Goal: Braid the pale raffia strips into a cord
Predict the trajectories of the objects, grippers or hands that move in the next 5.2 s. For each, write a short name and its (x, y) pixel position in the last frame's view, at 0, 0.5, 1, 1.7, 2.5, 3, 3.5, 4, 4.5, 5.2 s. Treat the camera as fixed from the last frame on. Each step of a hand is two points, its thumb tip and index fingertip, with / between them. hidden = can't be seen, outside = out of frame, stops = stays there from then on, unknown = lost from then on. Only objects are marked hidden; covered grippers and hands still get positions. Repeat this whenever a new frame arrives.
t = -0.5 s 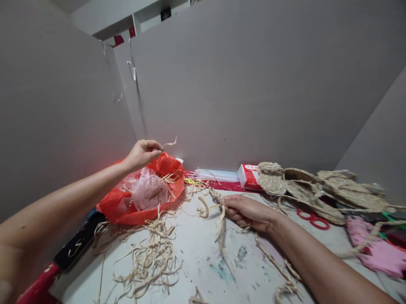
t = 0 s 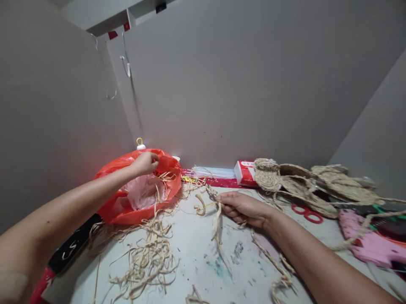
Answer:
partly braided raffia cord: (218, 201) (218, 200) (217, 201) (217, 201) (218, 201) (217, 200) (216, 201) (216, 200) (213, 200) (210, 199)
loose pale raffia strip: hidden hidden (159, 146) (169, 183) (185, 241) (188, 209) (173, 217) (173, 214) (204, 219) hidden
left hand: (156, 166)/(160, 167) (170, 170)/(164, 172) (160, 153)/(158, 156) unknown
right hand: (214, 199)/(226, 203) (214, 199)/(227, 203) (213, 199)/(226, 204) (214, 199)/(226, 203) (213, 200)/(227, 204) (214, 200)/(226, 204) (214, 200)/(227, 204) (213, 200)/(226, 204) (209, 201)/(222, 207) (206, 203)/(216, 209)

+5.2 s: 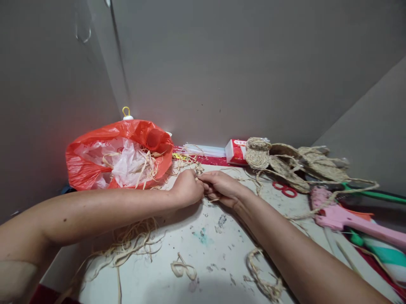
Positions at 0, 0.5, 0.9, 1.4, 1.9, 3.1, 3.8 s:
partly braided raffia cord: (199, 176) (199, 175) (203, 180) (202, 182) (204, 185) (198, 180) (196, 178)
left hand: (201, 185)/(203, 187) (192, 174)/(195, 173) (199, 183)/(198, 186) (201, 183)/(200, 187) (202, 183)/(200, 188) (201, 180)/(196, 183) (200, 184)/(196, 186)
right hand: (195, 179)/(205, 185) (197, 181)/(201, 185) (200, 183)/(205, 187) (197, 188)/(206, 193) (206, 186)/(213, 193) (192, 206)/(196, 213) (192, 178)/(205, 188)

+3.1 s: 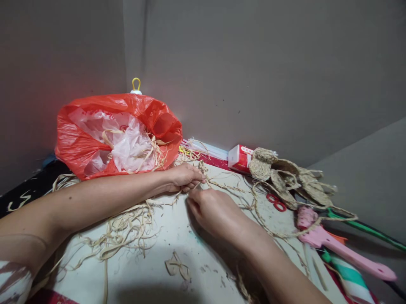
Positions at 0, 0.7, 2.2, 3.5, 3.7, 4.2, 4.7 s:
partly braided raffia cord: (204, 178) (203, 175) (203, 176) (211, 177) (213, 177) (212, 177) (218, 180)
left hand: (207, 178)/(202, 181) (206, 182)/(202, 184) (198, 163)/(198, 170) (180, 138)/(182, 137) (210, 174)/(206, 174) (208, 179)/(204, 181) (223, 182)/(218, 191)
right hand: (193, 203)/(196, 211) (198, 175)/(210, 188) (201, 177)/(204, 182) (212, 180)/(212, 188) (213, 180)/(213, 186) (213, 178)/(213, 185) (212, 178)/(219, 184)

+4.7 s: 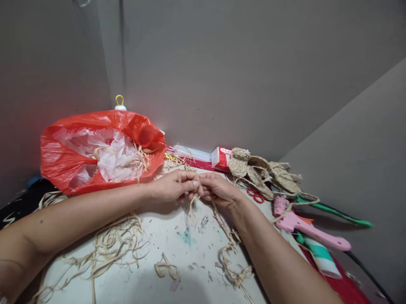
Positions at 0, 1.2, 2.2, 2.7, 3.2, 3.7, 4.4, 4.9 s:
partly braided raffia cord: (197, 182) (190, 177) (190, 179) (202, 173) (206, 173) (199, 169) stops
brown thread spool with green tip: hidden hidden hidden hidden hidden hidden (35, 6) (110, 107)
left hand: (201, 183)/(197, 192) (206, 222)/(195, 229) unknown
right hand: (193, 180)/(200, 186) (187, 179)/(194, 183) (186, 181)/(191, 183) (192, 174)/(201, 178) (200, 171)/(205, 174) (195, 172)/(199, 174) (197, 171)/(202, 174) unknown

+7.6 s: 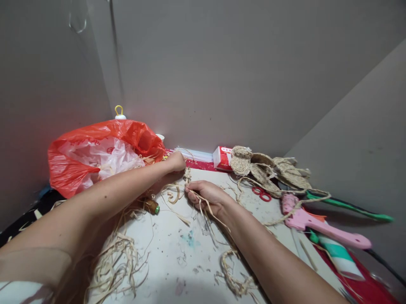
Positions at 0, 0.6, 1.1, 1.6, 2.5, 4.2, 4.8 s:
red-handled scissors: (260, 193) (260, 193) (260, 193) (260, 193) (260, 193) (264, 213) (216, 265)
left hand: (189, 166)/(186, 167) (187, 180)/(187, 186) (191, 182)/(186, 187) (192, 182)/(187, 188) (189, 180)/(180, 180) stops
right hand: (186, 189)/(189, 189) (186, 187)/(191, 190) (186, 187)/(190, 190) (188, 187)/(187, 191) (255, 159)/(260, 171) (268, 212)/(291, 230) (219, 278)/(223, 296)

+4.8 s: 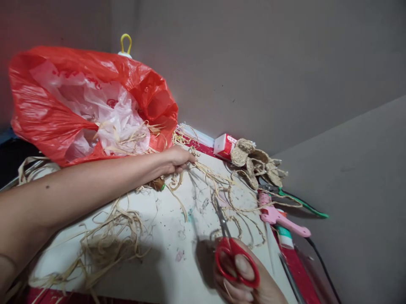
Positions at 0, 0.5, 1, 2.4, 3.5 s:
red-handled scissors: (230, 247) (217, 234) (200, 202) (177, 262) (177, 262)
brown thread spool with green tip: (157, 183) (157, 183) (157, 183) (157, 183) (226, 234)
right hand: (237, 260)/(227, 269) (210, 230)/(225, 260) (193, 200)/(209, 224) (176, 213)/(175, 211) (240, 252)/(239, 249)

